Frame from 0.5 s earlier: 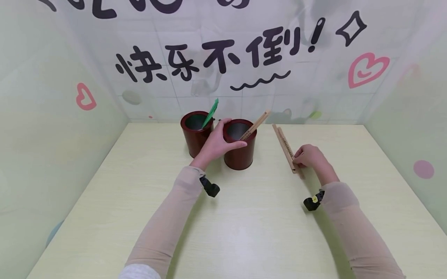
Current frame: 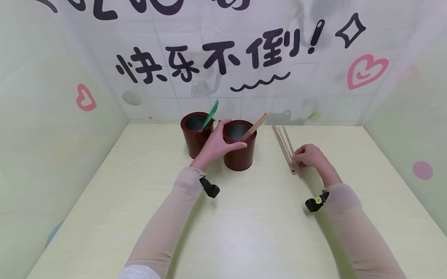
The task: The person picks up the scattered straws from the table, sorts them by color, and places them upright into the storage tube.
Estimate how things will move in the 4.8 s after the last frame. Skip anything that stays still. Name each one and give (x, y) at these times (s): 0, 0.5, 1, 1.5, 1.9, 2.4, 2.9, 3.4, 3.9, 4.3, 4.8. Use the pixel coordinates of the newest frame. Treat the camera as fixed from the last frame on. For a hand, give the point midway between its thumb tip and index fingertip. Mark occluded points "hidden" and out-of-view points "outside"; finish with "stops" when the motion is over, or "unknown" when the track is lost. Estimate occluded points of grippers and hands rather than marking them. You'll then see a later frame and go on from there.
brown paper-wrapped straw: (290, 147) (294, 119) (287, 94) (272, 92) (256, 129) stops
brown paper-wrapped straw: (284, 150) (284, 150) (284, 150) (284, 150) (284, 150) (284, 150) (284, 150) (284, 148) (283, 148) (286, 136) (299, 113)
right hand: (288, 158) (286, 137) (268, 118) (254, 115) (260, 118) (276, 128) (283, 141) (282, 155) (281, 161) (280, 152) (280, 135)

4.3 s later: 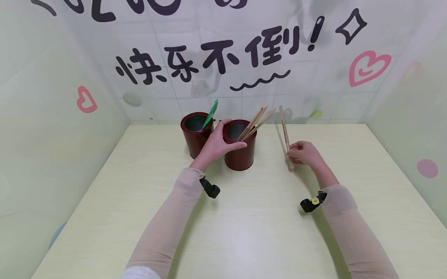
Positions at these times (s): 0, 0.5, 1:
brown paper-wrapped straw: (286, 135) (299, 111) (287, 91)
right hand: (281, 151) (280, 134) (260, 119)

